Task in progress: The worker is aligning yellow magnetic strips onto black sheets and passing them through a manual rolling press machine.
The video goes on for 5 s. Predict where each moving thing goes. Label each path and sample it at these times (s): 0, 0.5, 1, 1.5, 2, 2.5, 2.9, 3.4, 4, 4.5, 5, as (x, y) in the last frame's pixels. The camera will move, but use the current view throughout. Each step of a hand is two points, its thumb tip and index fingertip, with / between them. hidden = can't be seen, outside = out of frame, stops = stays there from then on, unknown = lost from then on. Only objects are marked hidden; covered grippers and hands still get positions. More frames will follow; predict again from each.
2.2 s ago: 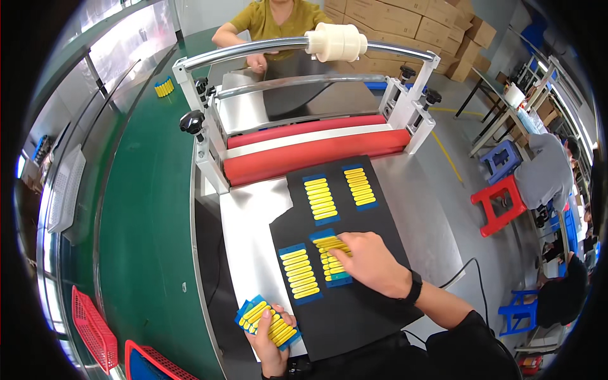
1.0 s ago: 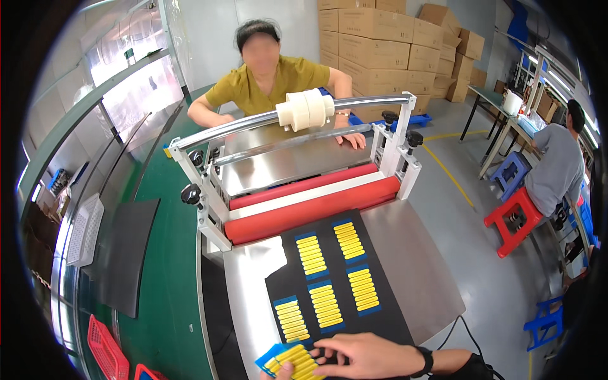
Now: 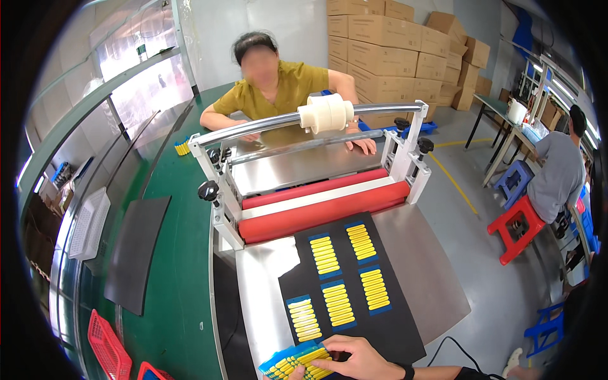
black sheet with notched corner: (348, 292) (348, 292) (348, 292) (348, 292) (348, 292) (348, 292) (348, 292) (353, 298) (353, 298) (343, 275) (304, 212)
stack of blue cards with yellow strips: (295, 364) (288, 363) (282, 364) (265, 357) (266, 358) (265, 357) (273, 361) (283, 363) stops
blue card with yellow strips: hidden hidden hidden (334, 363) (330, 361) (352, 351) (358, 352) stops
blue card with yellow strips: hidden hidden (319, 361) (343, 360) (334, 353) (368, 340) (397, 342) (346, 236) stops
left hand: (300, 369)/(292, 357) (298, 364)/(286, 357) (287, 362)/(279, 353) (269, 350)/(263, 345) (269, 351)/(263, 346) (269, 349)/(263, 343) (277, 351)/(270, 344) (293, 355)/(285, 347) (295, 358)/(292, 349) (293, 352)/(287, 343) (293, 353)/(292, 344)
right hand: (317, 363)/(319, 351) (312, 362)/(312, 354) (316, 363)/(317, 358) (340, 360)/(337, 353) (334, 360)/(345, 358) (369, 344)/(378, 335) (394, 339)/(406, 330) (413, 319)/(417, 312) (415, 314)/(416, 310) (416, 307)/(415, 300) (413, 306)/(412, 298)

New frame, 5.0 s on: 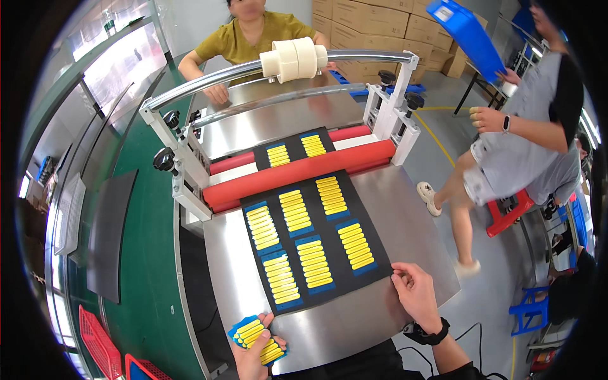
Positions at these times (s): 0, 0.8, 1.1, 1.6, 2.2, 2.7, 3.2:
stack of blue cards with yellow strips: (257, 340) (253, 348) (250, 352) outside outside hidden hidden
left hand: (266, 331)/(265, 319) (258, 339)/(265, 338) (244, 345)/(255, 343) (236, 378)/(247, 373) outside (285, 373)/(286, 367) (275, 371)/(273, 368)
right hand: (396, 276)/(396, 267) (372, 301)/(374, 290) (346, 318)/(346, 304) outside outside outside outside

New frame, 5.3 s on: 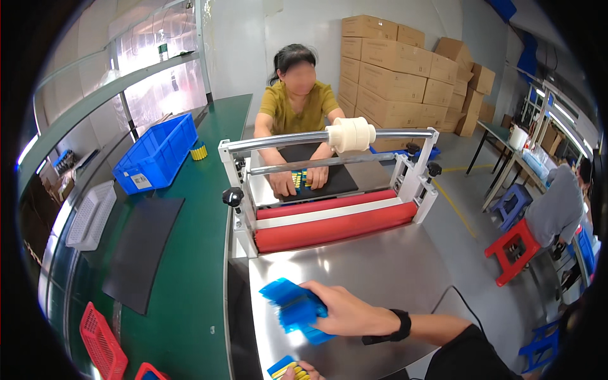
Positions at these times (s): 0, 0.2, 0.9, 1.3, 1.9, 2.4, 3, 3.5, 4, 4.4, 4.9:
stack of blue cards with yellow strips: (288, 370) (323, 374) (317, 374) (307, 372) (306, 373) (304, 377) (306, 374) (312, 371) (315, 375) (309, 374) outside
bunch of blue strip cards: (296, 309) (319, 348) (317, 372) (307, 370) (310, 378) (304, 376) (306, 373) (312, 371) (315, 375) (309, 374) outside
left hand: (279, 376)/(301, 377) (301, 360)/(339, 363) (295, 363)/(322, 356) (295, 363)/(320, 357) (302, 370)/(324, 364) (306, 374)/(326, 367) (322, 372)/(339, 365) (332, 368)/(348, 360) (340, 370)/(354, 361) (345, 371)/(358, 362) (337, 375)/(350, 363)
right hand: (305, 325)/(292, 299) (337, 338)/(321, 322) outside outside outside outside outside outside outside outside outside

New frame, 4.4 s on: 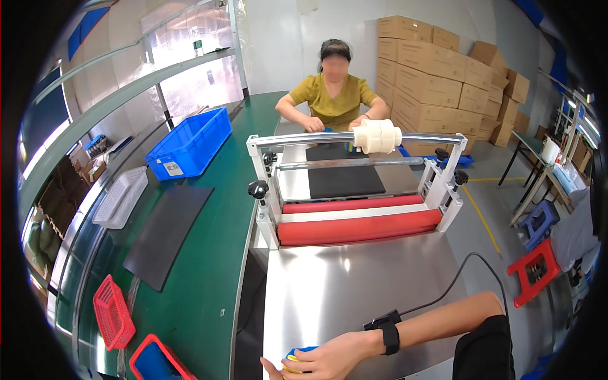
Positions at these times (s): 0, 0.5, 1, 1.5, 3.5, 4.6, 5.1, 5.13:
stack of blue cards with yellow strips: (300, 360) (297, 370) outside outside outside (300, 377) outside outside
bunch of blue strip cards: (300, 360) (297, 370) outside outside hidden hidden hidden hidden
left hand: (336, 366)/(352, 360) (327, 368)/(343, 359) outside/(321, 373) outside outside/(288, 369) (307, 378)/(300, 354) outside/(283, 376) outside/(282, 377)
right hand: outside/(297, 379) outside outside outside outside/(285, 360) (379, 363)/(382, 334) outside/(394, 369) outside/(392, 379)

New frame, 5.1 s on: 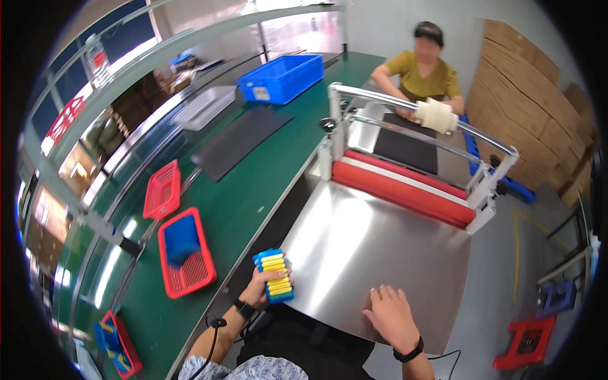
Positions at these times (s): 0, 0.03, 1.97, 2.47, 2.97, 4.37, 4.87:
black sheet with notched corner: (407, 142) (407, 142) (407, 142) (407, 142) (407, 142) (317, 211) (361, 256)
stack of blue cards with yellow strips: (275, 275) (274, 276) (280, 274) (273, 273) (260, 269) (242, 273) (304, 262)
left hand: (283, 275)/(283, 257) (282, 275)/(282, 257) (287, 271)/(289, 254) (281, 273)/(285, 257) (267, 269)/(273, 254) (251, 275)/(254, 249) (312, 262)/(316, 250)

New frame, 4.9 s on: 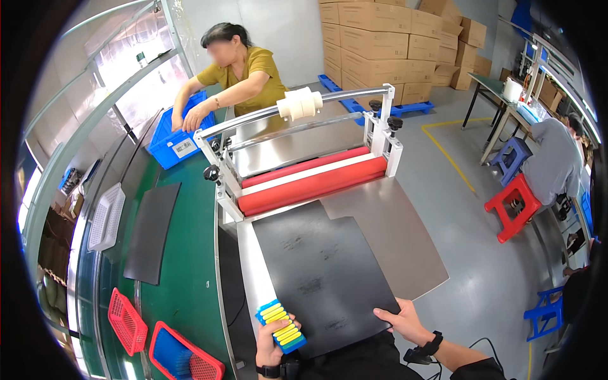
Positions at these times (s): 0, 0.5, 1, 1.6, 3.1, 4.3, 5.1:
black sheet with notched corner: (321, 275) (332, 267) stops
stack of blue cards with yellow strips: (281, 326) (295, 309) (293, 311) (296, 314) (270, 297) (261, 304) (267, 296)
blue card with yellow strips: hidden hidden hidden hidden (275, 294) (284, 234) (272, 227)
blue card with yellow strips: hidden hidden hidden hidden (279, 288) (287, 222) (299, 216)
left hand: (287, 322)/(283, 309) (302, 306)/(298, 296) (297, 308)/(296, 298) (305, 311)/(299, 300) (274, 297)/(269, 283) (262, 301)/(260, 288) (270, 299)/(266, 287)
right hand: (375, 311)/(374, 310) (421, 294)/(427, 282) (519, 51)/(515, 50) (330, 327)/(324, 319) (278, 290)/(280, 285) (288, 221)/(294, 219) (273, 283)/(278, 278)

